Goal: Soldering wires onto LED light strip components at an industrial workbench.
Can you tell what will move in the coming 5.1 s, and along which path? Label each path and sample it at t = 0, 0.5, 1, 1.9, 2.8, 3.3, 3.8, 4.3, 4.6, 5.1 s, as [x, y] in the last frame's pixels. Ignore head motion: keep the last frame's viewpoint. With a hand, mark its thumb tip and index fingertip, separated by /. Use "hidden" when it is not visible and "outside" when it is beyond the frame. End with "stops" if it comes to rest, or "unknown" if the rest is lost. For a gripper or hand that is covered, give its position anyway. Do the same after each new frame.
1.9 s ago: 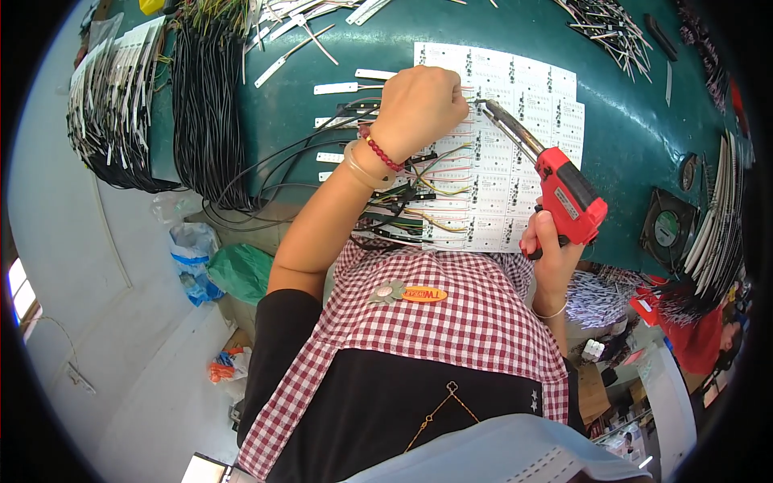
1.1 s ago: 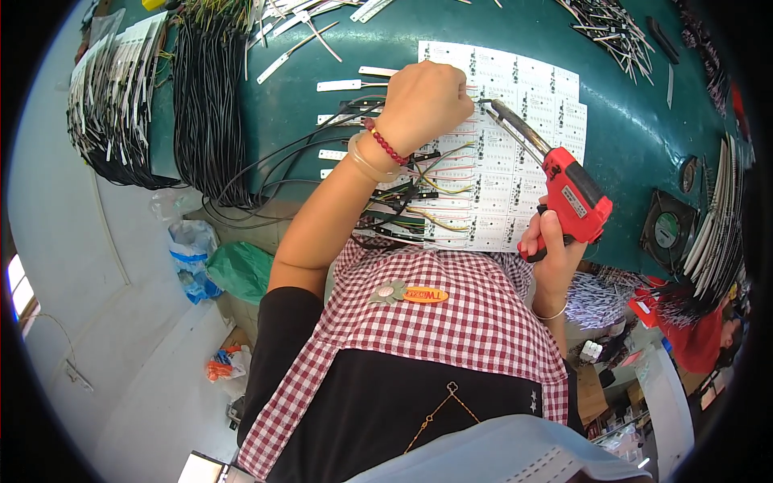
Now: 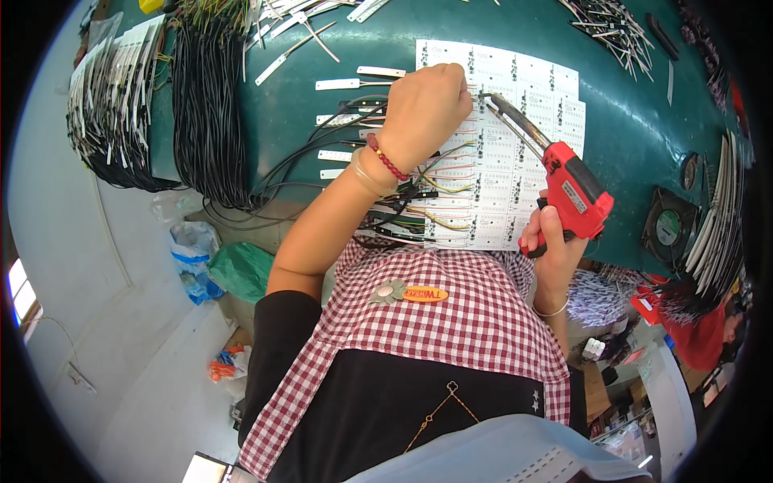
red soldering gun: [566, 178] [568, 180] [574, 182] [611, 207] [618, 223] [614, 220] [619, 210] [633, 223] stops
black cable with colored leads: [302, 145] [304, 146] [304, 145] [312, 161] hidden hidden hidden hidden hidden hidden
left hand: [462, 91]/[454, 92] [465, 93]/[455, 93] [464, 91]/[457, 91] [301, 158]/[290, 162] [294, 38]/[290, 35] outside outside outside outside outside
right hand: [548, 207]/[544, 191] [550, 208]/[545, 197] [549, 210]/[545, 196] [604, 227]/[591, 200] [604, 238]/[598, 216] [598, 237]/[591, 213] [609, 226]/[599, 200] [619, 236]/[611, 212] [617, 238]/[609, 214] unknown

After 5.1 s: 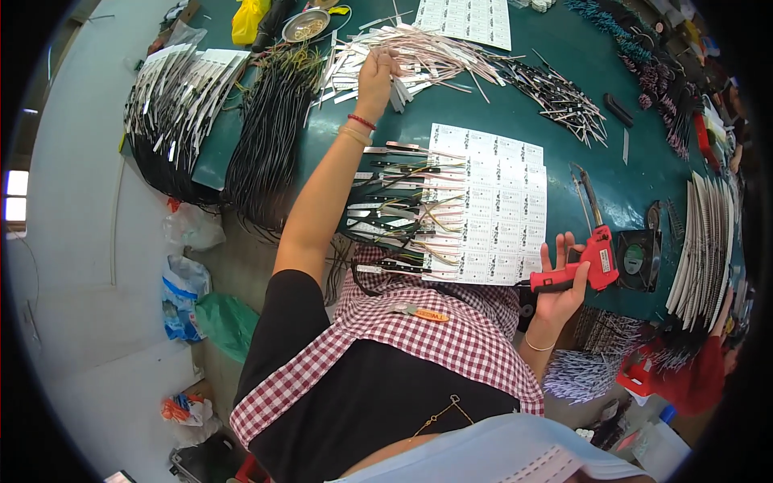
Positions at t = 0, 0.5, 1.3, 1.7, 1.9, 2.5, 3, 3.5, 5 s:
red soldering gun: [599, 259] [600, 258] [588, 239] [566, 243] [584, 255] [584, 261] [558, 207] [551, 211] [573, 227]
bunch of white strips with pink wires: [393, 78] [394, 86] [408, 172] [466, 208] [437, 181] [459, 151] [463, 150] [467, 152] [472, 153]
single white strip with pink wires: hidden hidden [522, 218] [507, 227] hidden hidden hidden hidden hidden
left hand: [388, 52]/[394, 51] [371, 39]/[385, 52] [376, 111]/[400, 125] [497, 173]/[508, 177] [476, 166]/[478, 161] [477, 164]/[468, 164] [472, 157]/[459, 159] [475, 157]/[460, 157] [475, 160]/[465, 157]

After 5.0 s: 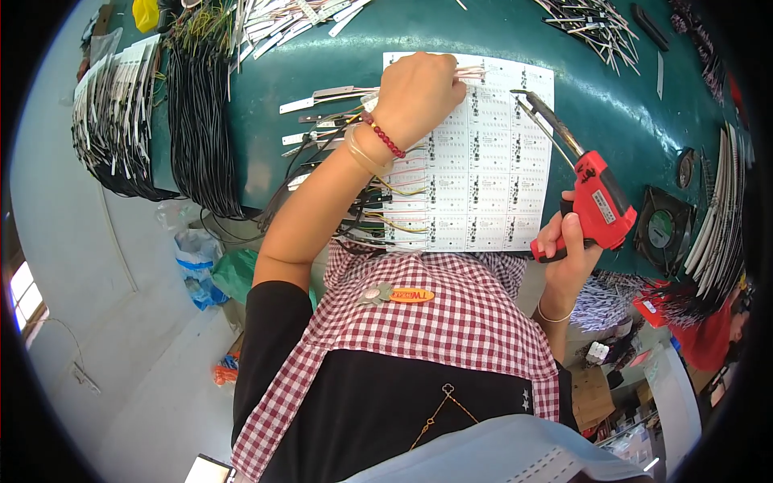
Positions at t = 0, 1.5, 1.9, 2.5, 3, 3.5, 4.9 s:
red soldering gun: [593, 188] [555, 200] [554, 200] [553, 206] [574, 218] [552, 217] [554, 215]
bunch of white strips with pink wires: [449, 76] [442, 101] [443, 101] [445, 102] [428, 66] [441, 125] [448, 118]
left hand: [456, 86]/[441, 82] [452, 115]/[438, 117] [452, 114]/[439, 115] [452, 117]/[441, 116] [438, 73]/[439, 70] [453, 130]/[440, 126] [453, 126]/[445, 121]
right hand: [570, 212]/[568, 191] [532, 228]/[533, 214] [527, 230]/[526, 225] [526, 233]/[526, 220] [547, 243]/[548, 220] [528, 243]/[529, 223] [526, 239]/[530, 225]

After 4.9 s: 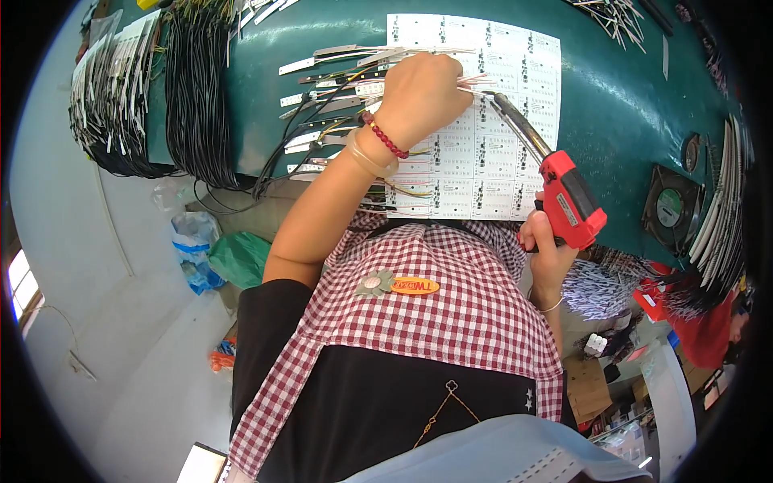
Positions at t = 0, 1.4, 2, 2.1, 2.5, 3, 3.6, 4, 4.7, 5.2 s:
red soldering gun: [563, 186] [571, 187] [568, 219] [560, 217] [545, 213] [545, 215] [545, 218] [562, 226] [547, 223] [543, 223]
bunch of white strips with pink wires: [453, 85] [441, 83] [442, 103] [442, 106] [444, 106] [448, 105] [449, 108] [444, 103] [445, 130] [447, 125]
left hand: [458, 92]/[450, 88] [441, 90]/[438, 76] [459, 119]/[446, 118] [455, 119]/[442, 116] [457, 119]/[442, 118] [457, 118]/[445, 118] [459, 119]/[445, 117] [460, 111]/[447, 105] [461, 136]/[450, 130] [457, 134]/[448, 130]
right hand: [535, 211]/[538, 197] [547, 210]/[548, 201] [541, 241]/[542, 218] [534, 240]/[535, 219] [521, 236]/[523, 220] [518, 238]/[519, 227] [517, 239]/[523, 222] [535, 244]/[540, 221] [518, 245]/[524, 224] [516, 245]/[520, 229]

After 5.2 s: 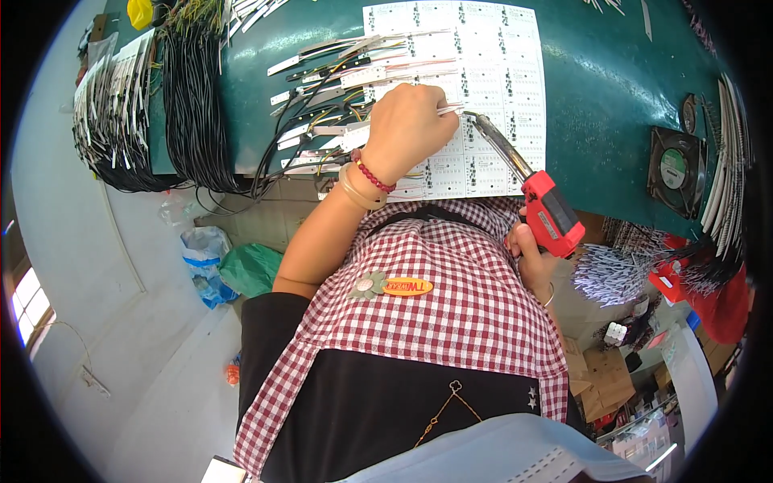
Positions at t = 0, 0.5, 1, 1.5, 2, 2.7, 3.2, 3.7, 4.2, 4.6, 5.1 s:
red soldering gun: [545, 200] [544, 203] [549, 208] [567, 206] [547, 227] [544, 235] [542, 238] [542, 237] [544, 239] [545, 242] [567, 251]
bunch of white strips with pink wires: [435, 109] [436, 109] [438, 109] [414, 59] [440, 139] [445, 148] [446, 147] stops
left hand: [445, 116]/[436, 114] [445, 115]/[434, 114] [449, 115]/[436, 114] [428, 64]/[415, 65] [451, 141]/[436, 143] [456, 152]/[437, 156] stops
right hand: [519, 225]/[522, 209] [516, 228]/[521, 212] [520, 233]/[524, 211] [540, 229]/[541, 203] [523, 251]/[525, 230] [517, 260]/[517, 253] [517, 263]/[516, 255] [514, 263]/[515, 256] [520, 262]/[518, 255] [519, 264]/[517, 263] [538, 269]/[544, 244]

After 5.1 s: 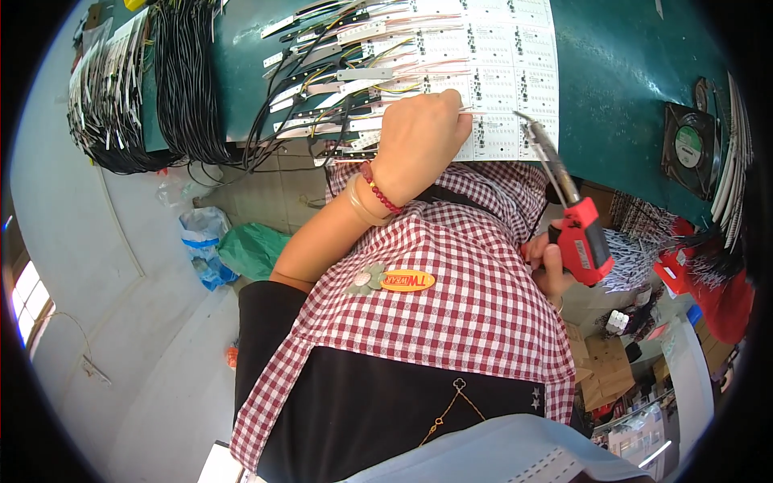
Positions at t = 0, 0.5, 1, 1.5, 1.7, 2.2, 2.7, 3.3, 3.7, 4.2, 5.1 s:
red soldering gun: [580, 227] [585, 218] [571, 213] [557, 204] [553, 205] [554, 206] [576, 207] [565, 158] [574, 140] [587, 193] [566, 215]
white LED circuit board panel: [469, 58] [469, 58] [469, 58] [469, 58] [469, 58] [469, 58] [469, 58] [463, 56] [458, 40] stops
bunch of white strips with pink wires: [457, 111] [448, 74] [438, 107] [447, 109] [448, 108] [449, 110] [451, 108] [369, 138] [350, 110] [433, 129] [433, 135]
left hand: [468, 117]/[448, 118] [453, 79]/[455, 80] [455, 106]/[448, 102] [454, 105]/[445, 105] [454, 104]/[445, 105] [454, 104]/[445, 105] [455, 105]/[445, 105] [427, 164]/[425, 150] [413, 151]/[406, 129] [461, 134]/[451, 133] [455, 127]/[446, 129]
right hand: [549, 244]/[555, 219] [557, 238]/[562, 209] [544, 235]/[549, 209] [531, 227]/[531, 218] [524, 227]/[524, 226] [525, 231]/[524, 226] [543, 230]/[546, 203] [542, 187]/[533, 155] [549, 173]/[539, 137] [563, 223]/[560, 191] [539, 239]/[543, 210]

